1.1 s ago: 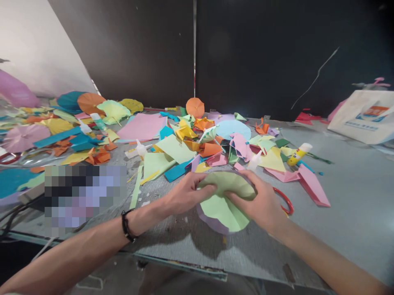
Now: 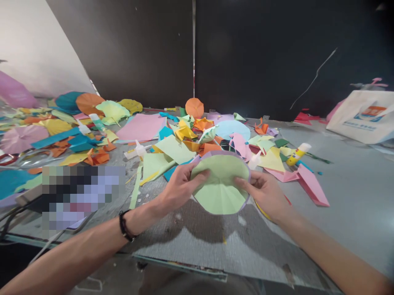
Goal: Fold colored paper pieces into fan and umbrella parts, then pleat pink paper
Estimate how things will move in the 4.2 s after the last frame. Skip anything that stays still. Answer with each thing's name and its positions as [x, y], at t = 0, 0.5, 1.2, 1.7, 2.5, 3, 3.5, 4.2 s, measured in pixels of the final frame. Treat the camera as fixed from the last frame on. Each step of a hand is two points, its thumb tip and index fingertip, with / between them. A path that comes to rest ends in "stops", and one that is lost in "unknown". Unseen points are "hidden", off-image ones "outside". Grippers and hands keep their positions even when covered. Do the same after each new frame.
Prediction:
left hand: [212, 171]/[212, 177] [213, 180]/[207, 181] [209, 175]/[205, 175] [212, 177]/[214, 175] [208, 182]/[206, 178] [206, 176]/[203, 176] [209, 180]/[208, 180] [208, 177]/[211, 177]
right hand: [233, 179]/[230, 182] [235, 179]/[232, 183] [239, 177]/[232, 178] [235, 178]/[236, 184] [238, 176]/[238, 177] [238, 176]/[236, 177] [238, 178]/[237, 179] [237, 176]/[235, 181]

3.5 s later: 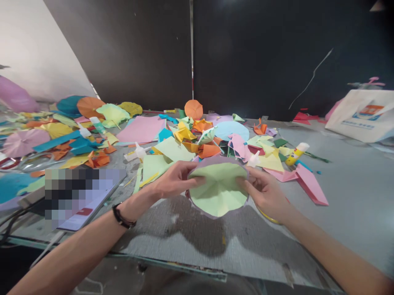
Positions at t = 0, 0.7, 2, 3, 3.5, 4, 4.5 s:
lavender paper circle: [219, 185] [218, 181] [220, 200] [225, 194] [216, 199] [219, 191] [223, 198]
left hand: [207, 180]/[207, 180] [206, 178]/[210, 177] [216, 199]/[201, 204] [219, 193]/[208, 201] [217, 187]/[210, 197] [221, 192]/[219, 196] [225, 200]/[226, 208]
right hand: [237, 178]/[235, 179] [236, 176]/[234, 181] [231, 187]/[230, 179] [224, 193]/[227, 185] [232, 199]/[218, 188] [229, 197]/[222, 182] [224, 191]/[223, 190]

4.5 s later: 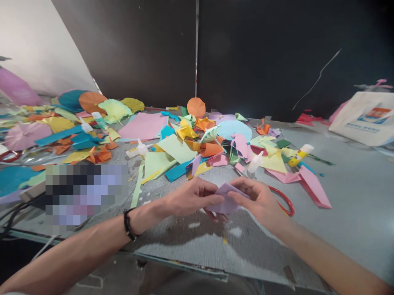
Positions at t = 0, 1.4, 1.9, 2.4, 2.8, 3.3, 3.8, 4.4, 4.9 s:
lavender paper circle: [226, 198] [226, 183] [227, 193] [228, 196] [226, 198] [222, 197] [224, 192] [225, 192] [222, 195]
left hand: [228, 200]/[228, 208] [224, 187]/[228, 190] [226, 199]/[217, 206] [226, 193]/[219, 205] [224, 191]/[225, 206] [219, 184]/[227, 203] [223, 186]/[228, 196] [228, 194]/[229, 203] [227, 194]/[226, 208]
right hand: [228, 191]/[226, 190] [231, 190]/[236, 172] [228, 188]/[230, 191] [231, 186]/[230, 187] [231, 194]/[229, 195] [235, 199]/[220, 194] [239, 200]/[219, 189] [224, 191]/[225, 191] [226, 192]/[226, 196]

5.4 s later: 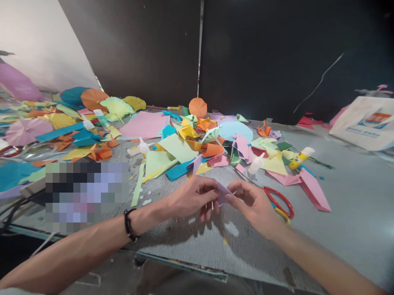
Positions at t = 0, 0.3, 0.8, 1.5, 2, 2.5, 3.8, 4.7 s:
lavender paper circle: [223, 193] [225, 189] [225, 195] [225, 199] [226, 201] [224, 205] [219, 188] [223, 193]
left hand: [228, 193]/[226, 204] [226, 199]/[233, 183] [225, 193]/[225, 188] [225, 189]/[220, 204] [226, 196]/[224, 212] [224, 197]/[220, 216] [223, 181]/[222, 200] [226, 180]/[224, 200]
right hand: [225, 194]/[226, 196] [233, 195]/[229, 198] [231, 189]/[230, 191] [225, 194]/[227, 195] [227, 200]/[231, 206] [223, 202]/[228, 206] [233, 210]/[217, 191] [221, 195]/[218, 202]

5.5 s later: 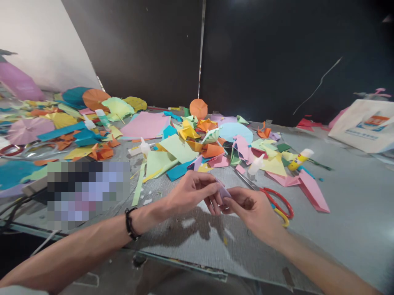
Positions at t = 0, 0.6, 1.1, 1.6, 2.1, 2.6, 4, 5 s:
lavender paper circle: [224, 193] [222, 203] [221, 210] [221, 205] [211, 196] [206, 196] [205, 203] [205, 204]
red and yellow scissors: [265, 194] [265, 194] [265, 194] [265, 194] [259, 194] [253, 185] [242, 214] [251, 202]
left hand: [226, 185]/[226, 199] [227, 196]/[222, 202] [228, 199]/[221, 209] [227, 192]/[222, 197] [220, 178]/[215, 184] [220, 183]/[216, 192] [222, 204]/[223, 209] [222, 196]/[224, 202]
right hand: [221, 197]/[216, 199] [229, 202]/[223, 201] [224, 203]/[224, 204] [225, 196]/[223, 201] [270, 204]/[273, 203] [247, 190]/[246, 185] [240, 218]/[246, 215] [243, 202]/[251, 208]

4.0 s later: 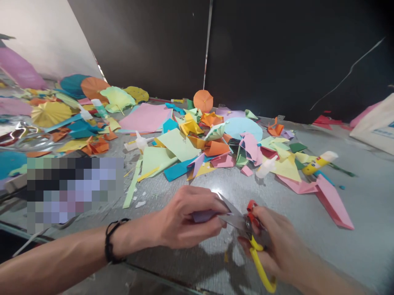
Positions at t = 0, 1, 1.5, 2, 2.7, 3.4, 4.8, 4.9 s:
lavender paper circle: [204, 216] [204, 216] [209, 207] [217, 204] [218, 203] [223, 200] [220, 191] [221, 198]
red and yellow scissors: [249, 230] [260, 214] [255, 192] [268, 199] stops
left hand: [225, 220]/[226, 225] [225, 208]/[227, 216] [227, 188]/[225, 201] unknown
right hand: [246, 232]/[253, 229] [250, 212]/[259, 220] [263, 199]/[257, 190] [233, 204]/[231, 210] [225, 208]/[231, 206] [230, 207]/[228, 194] [235, 194]/[233, 193] [234, 194]/[230, 200]

